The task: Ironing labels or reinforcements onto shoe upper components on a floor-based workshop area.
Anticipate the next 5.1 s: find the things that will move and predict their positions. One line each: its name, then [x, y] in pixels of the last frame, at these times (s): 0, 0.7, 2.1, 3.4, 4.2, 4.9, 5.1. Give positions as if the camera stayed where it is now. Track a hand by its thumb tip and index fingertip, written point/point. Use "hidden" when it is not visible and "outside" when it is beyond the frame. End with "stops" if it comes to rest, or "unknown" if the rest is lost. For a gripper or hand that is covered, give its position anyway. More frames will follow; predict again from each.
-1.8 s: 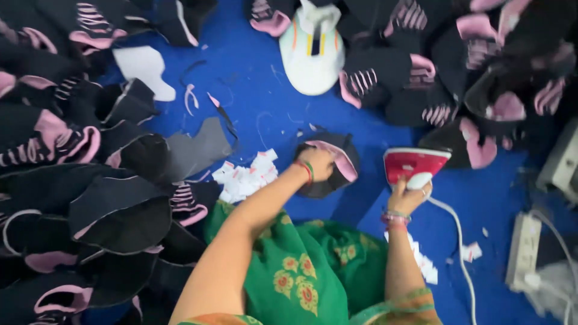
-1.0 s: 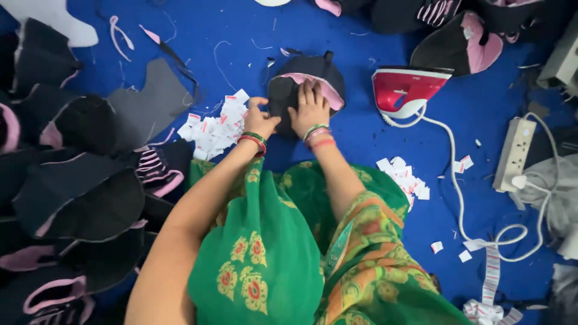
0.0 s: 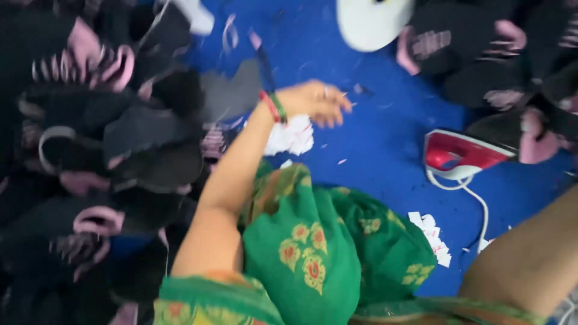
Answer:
black and pink shoe upper: [222, 78] [282, 98] [365, 173] [372, 170] [367, 170] [368, 162] [367, 158]
small white label: hidden hidden hidden [386, 160] [390, 155] [393, 150] [393, 150]
left hand: [331, 110]/[340, 110] [301, 111]/[284, 102] [299, 139]/[300, 135] [365, 165]/[372, 160] [356, 176]/[364, 165] [358, 161]/[368, 152] [357, 159]/[369, 148]
right hand: [545, 106]/[538, 120] [368, 213]/[370, 206] [370, 195]/[392, 187] [355, 193]/[375, 166] [352, 192]/[371, 166] [374, 196]/[383, 187] [375, 198]/[381, 192]

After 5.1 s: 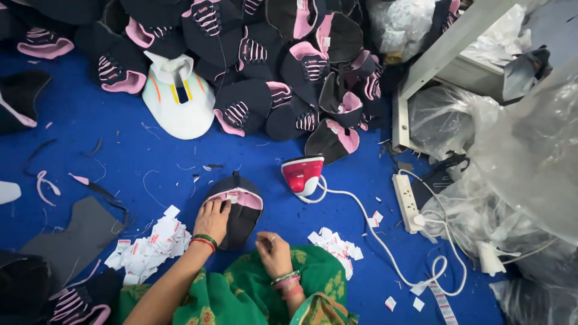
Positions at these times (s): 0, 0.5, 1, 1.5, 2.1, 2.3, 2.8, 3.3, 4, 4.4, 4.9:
red and white iron: [303, 175] [303, 175] [303, 175] [303, 175] [279, 217] [264, 219] [259, 222] [262, 227] [244, 215] [244, 221] [281, 222]
small white label: [231, 196] [231, 196] [229, 203] [227, 210] [228, 212] [228, 211] [228, 209] [225, 202] stops
left hand: [223, 217]/[228, 201] [226, 228]/[229, 215] [227, 228]/[230, 211] [227, 227]/[229, 212] [228, 225]/[229, 211] [229, 225]/[229, 211] [227, 225]/[227, 211] [218, 232]/[215, 216] [220, 224]/[211, 200] [220, 225]/[218, 196] [215, 221]/[222, 194]
right hand: [257, 242]/[259, 233] [246, 245]/[245, 237] [248, 230]/[236, 209] [297, 207]/[313, 199] [275, 219]/[273, 196] [251, 228]/[250, 207] [246, 226]/[249, 206] [246, 220]/[247, 201] [235, 212]/[238, 193] [237, 218]/[241, 199] [269, 220]/[270, 200]

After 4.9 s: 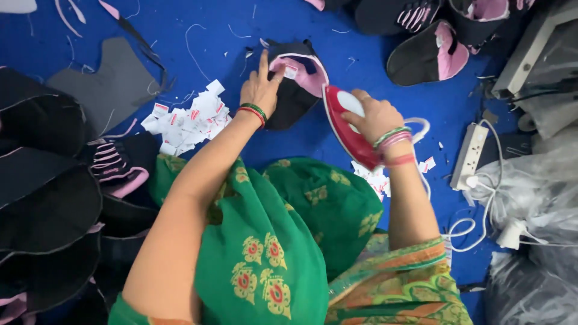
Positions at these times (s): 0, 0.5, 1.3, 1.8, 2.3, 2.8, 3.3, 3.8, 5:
red and white iron: [352, 125] [321, 113] [389, 101] [389, 76] [403, 104] stops
black and pink shoe upper: [38, 113] [38, 113] [38, 113] [26, 113] [186, 115] [313, 116] [317, 108] [308, 106] [315, 107]
left hand: [266, 93]/[283, 63] [266, 86]/[280, 70] outside [31, 124]/outside unknown
right hand: [337, 116]/[344, 93] [312, 101]/[321, 81] [380, 106]/[392, 104] [364, 104]/[382, 95] [332, 136]/[332, 125] [315, 130]/[329, 123] [300, 131]/[313, 105] [296, 125]/[301, 105] [295, 129]/[316, 95]

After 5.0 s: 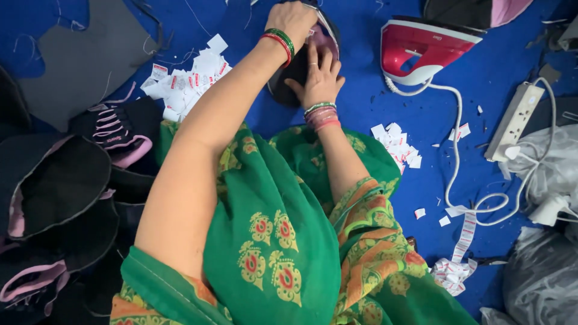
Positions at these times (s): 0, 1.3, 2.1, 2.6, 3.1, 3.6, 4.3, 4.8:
red and white iron: [423, 52] [423, 52] [366, 86] [319, 70] [312, 67] [326, 75] [306, 63] [303, 63]
black and pink shoe upper: [305, 56] [289, 58] [275, 67] [269, 61] [266, 57] [268, 56] [268, 53] [259, 51]
left hand: [309, 23]/[308, 23] [287, 59]/[295, 35] [288, 55]/[294, 36] [285, 56]/[289, 36] [278, 53]/[286, 31] [272, 62]/[267, 24] [259, 57]/[268, 18] [258, 57]/[266, 18]
right hand: [288, 85]/[314, 42] [316, 77]/[329, 55] [367, 76]/[389, 47] [304, 52]/[322, 31] [303, 45]/[322, 26] [311, 48]/[329, 23] [300, 42]/[321, 19] [296, 40]/[316, 20]

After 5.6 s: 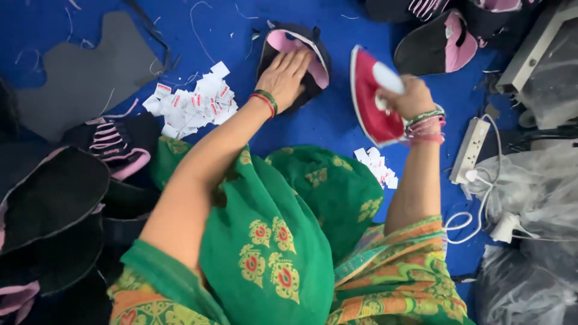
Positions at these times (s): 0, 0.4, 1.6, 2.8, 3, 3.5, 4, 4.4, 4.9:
red and white iron: [377, 96] [415, 52] [416, 80] stops
black and pink shoe upper: hidden hidden hidden [296, 89] [294, 91] [290, 74] [294, 85] [304, 85] [307, 86]
small white label: hidden hidden hidden hidden hidden hidden [270, 92] [309, 61] [313, 60]
left hand: [296, 80]/[303, 53] [287, 63]/[288, 48] unknown
right hand: [374, 97]/[387, 88] [399, 63]/[406, 65] [357, 104]/[360, 98] [303, 119]/[294, 125] [293, 137]/[294, 145] [303, 90]/[306, 72] [289, 113]/[312, 68] [296, 112]/[311, 66] [299, 110]/[321, 63]

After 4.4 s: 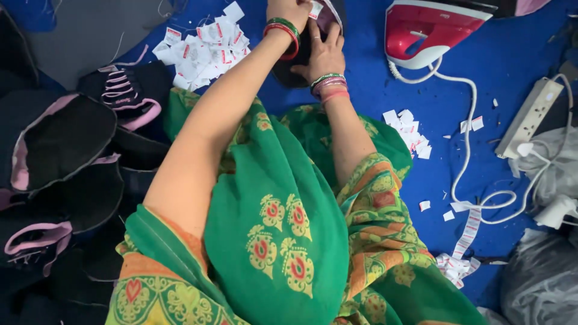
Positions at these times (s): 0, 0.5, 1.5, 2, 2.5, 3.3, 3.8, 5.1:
red and white iron: [431, 32] [431, 32] [431, 32] [431, 32] [431, 32] [431, 32] [431, 32] [352, 82]
small white label: [314, 10] [318, 9] hidden hidden [327, 10] [322, 11] stops
right hand: [295, 73]/[314, 16] [298, 71]/[324, 13] [302, 69]/[328, 15] [304, 70]/[331, 18] [305, 73]/[327, 15] [308, 71]/[326, 16] [309, 66]/[325, 12] [342, 70]/[362, 42]

